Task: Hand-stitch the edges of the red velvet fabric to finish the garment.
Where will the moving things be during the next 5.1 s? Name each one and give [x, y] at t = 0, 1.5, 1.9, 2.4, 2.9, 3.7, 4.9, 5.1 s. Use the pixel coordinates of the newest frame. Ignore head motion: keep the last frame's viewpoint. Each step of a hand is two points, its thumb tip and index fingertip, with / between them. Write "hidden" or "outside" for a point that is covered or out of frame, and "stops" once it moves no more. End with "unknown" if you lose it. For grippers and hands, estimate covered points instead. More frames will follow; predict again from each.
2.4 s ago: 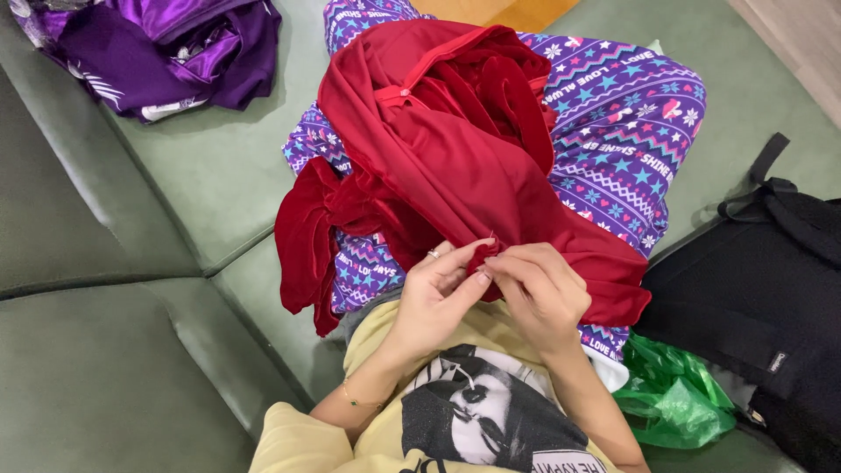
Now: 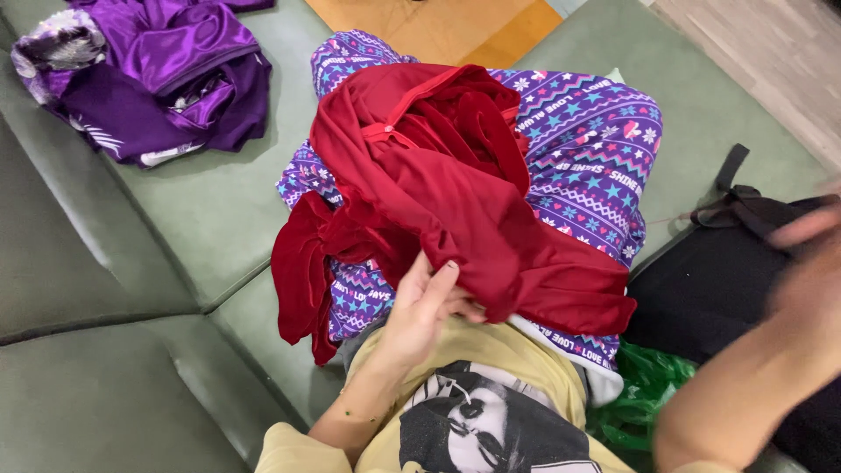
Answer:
red velvet garment: [440, 197] [538, 172] [469, 196] [442, 184] stops
sewing needle with thread: hidden hidden hidden [581, 307] [522, 277] [518, 283] [516, 293] [516, 293]
right hand: [817, 216]/[784, 235] [833, 328]/[805, 337] [628, 293]/[622, 295] [607, 306]/[603, 317] [537, 278]/[533, 270] [538, 286]/[530, 279] [529, 295]/[527, 286] [530, 298]/[528, 287]

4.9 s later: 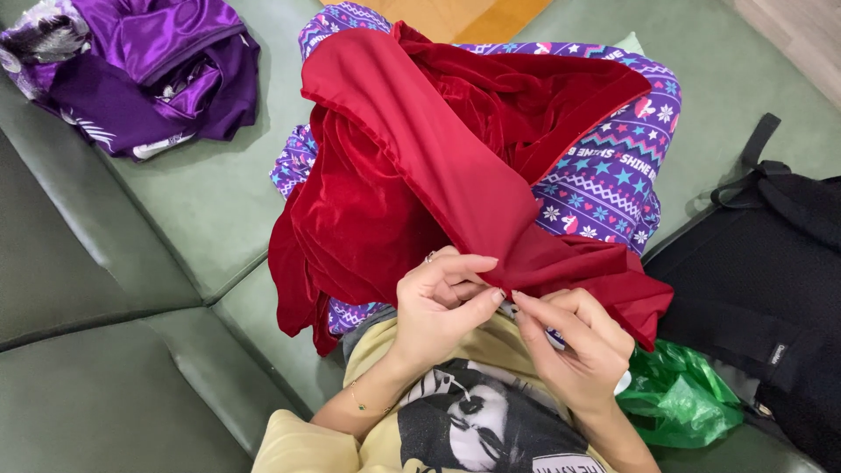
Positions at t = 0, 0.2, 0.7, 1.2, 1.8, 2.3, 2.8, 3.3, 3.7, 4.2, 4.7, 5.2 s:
sewing needle with thread: [509, 301] [508, 301] [507, 306] [501, 299] [498, 297] [497, 298] [497, 299] [494, 291] [487, 292] [490, 297] stops
left hand: [500, 294]/[492, 262] [499, 295]/[493, 267] [502, 302]/[499, 261] [487, 282]/[484, 262] [489, 289]/[483, 260] [489, 287]/[482, 267] [492, 295]/[489, 260] [480, 283]/[475, 261] [478, 281]/[470, 261] [479, 286]/[471, 257] [479, 286]/[472, 263] [485, 292]/[479, 261]
right hand: [523, 302]/[520, 294] [523, 306]/[521, 295] [522, 302]/[521, 298] [516, 298]/[513, 290] [518, 291]/[511, 289] [509, 298]/[507, 290] [512, 296]/[506, 297] [511, 294]/[502, 288] [507, 301]/[494, 291] stops

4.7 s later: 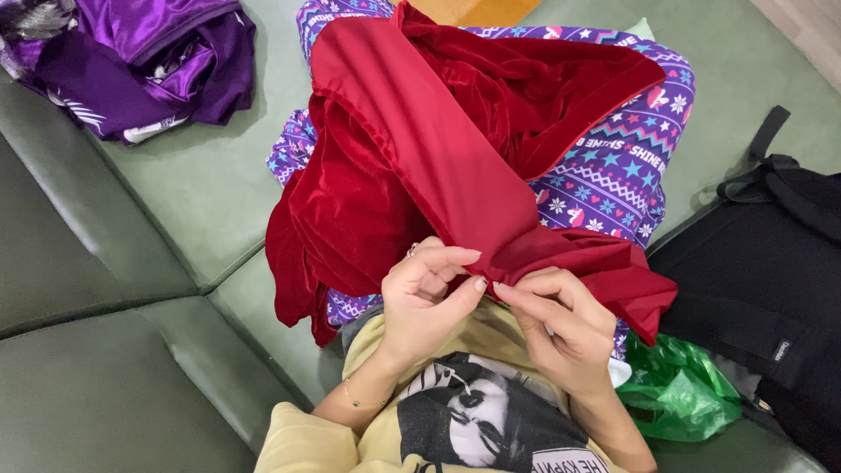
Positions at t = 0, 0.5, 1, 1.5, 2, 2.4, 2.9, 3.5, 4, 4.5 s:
sewing needle with thread: [491, 290] [492, 292] [493, 291] [493, 281] [489, 277] [484, 277] [488, 282] [486, 280] [483, 277] [481, 271]
left hand: [483, 278]/[476, 255] [489, 285]/[483, 253] [489, 285]/[482, 256] [488, 279]/[478, 243] [475, 270]/[470, 247] [474, 272]/[467, 251] [480, 277]/[474, 246] [477, 274]/[472, 246] [481, 277]/[477, 244] [468, 266]/[465, 245]
right hand: [514, 294]/[500, 286] [521, 289]/[501, 290] [518, 285]/[502, 290] [513, 276]/[496, 285] [519, 274]/[496, 277] [505, 280]/[492, 280] [511, 273]/[494, 283] stops

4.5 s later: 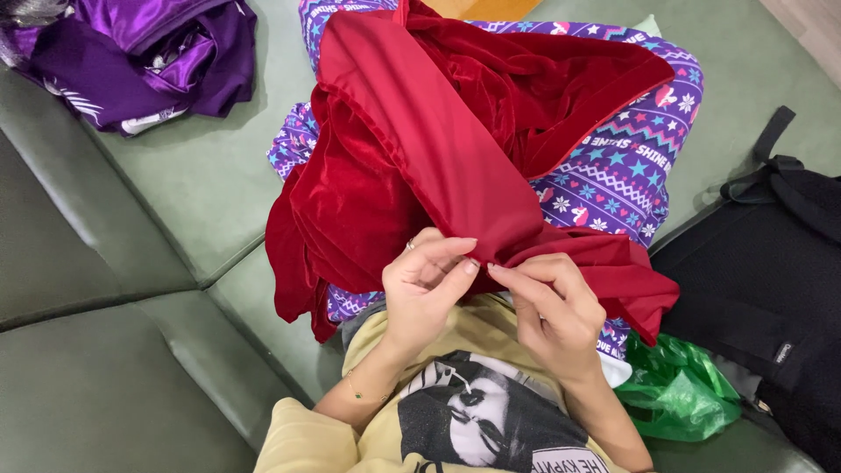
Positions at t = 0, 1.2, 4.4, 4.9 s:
red velvet garment: [439, 163] [437, 164] [437, 196] [436, 214]
sewing needle with thread: [485, 268] [482, 273] hidden [558, 351]
left hand: [471, 262]/[468, 241] [483, 274]/[483, 233] [516, 291]/[523, 278] [498, 297]/[473, 280]
right hand: [517, 269]/[492, 272] [505, 270]/[486, 277] outside/[805, 197] [579, 347]/[577, 359]

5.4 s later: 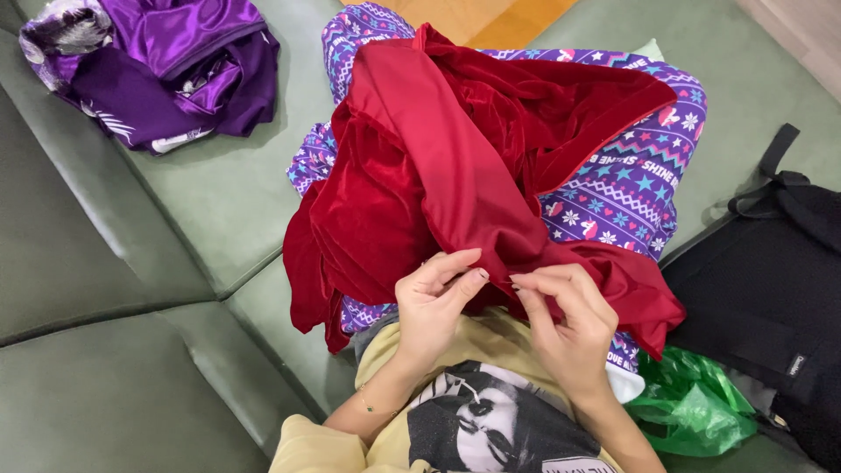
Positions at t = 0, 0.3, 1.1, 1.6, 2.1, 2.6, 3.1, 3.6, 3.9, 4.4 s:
sewing needle with thread: [511, 282] [503, 291] [501, 293] [501, 295] [501, 296] [499, 297] [498, 296] [499, 296] [500, 295] [494, 287]
left hand: [485, 277]/[478, 254] [486, 285]/[479, 253] [490, 289]/[483, 260] [492, 292]/[484, 259] [492, 292]/[484, 259] [493, 297]/[485, 261] [492, 296]/[484, 262] [497, 298]/[489, 260] [497, 294]/[482, 257] [484, 283]/[478, 263]
right hand: [523, 282]/[519, 280] [517, 295]/[512, 284] [514, 301]/[509, 289] [522, 299]/[511, 289] [518, 301]/[511, 290] [514, 300]/[507, 293] [510, 303]/[506, 291] [513, 296]/[507, 293] [504, 299]/[508, 290] [507, 292]/[504, 285]

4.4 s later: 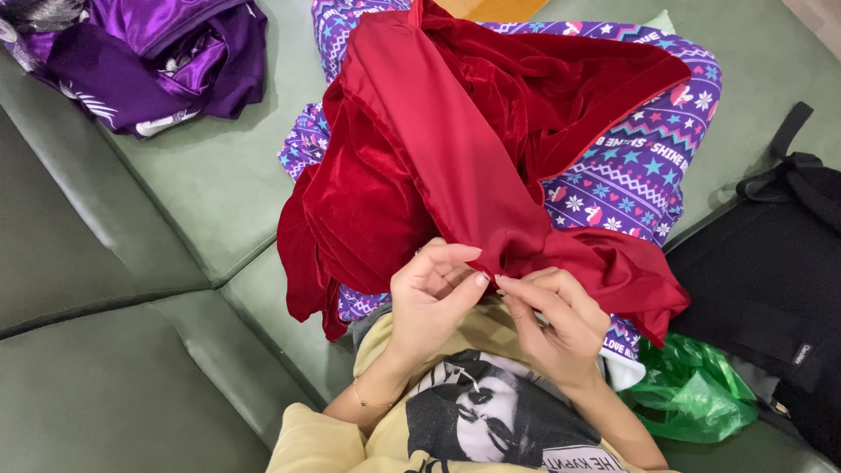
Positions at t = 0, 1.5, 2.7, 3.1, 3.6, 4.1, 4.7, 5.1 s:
right hand: [507, 286]/[504, 278] [509, 284]/[496, 287] [502, 285]/[492, 279] [507, 278]/[497, 281] [509, 283]/[499, 279] [520, 274]/[499, 278] [516, 281]/[498, 282] [504, 284]/[493, 284]

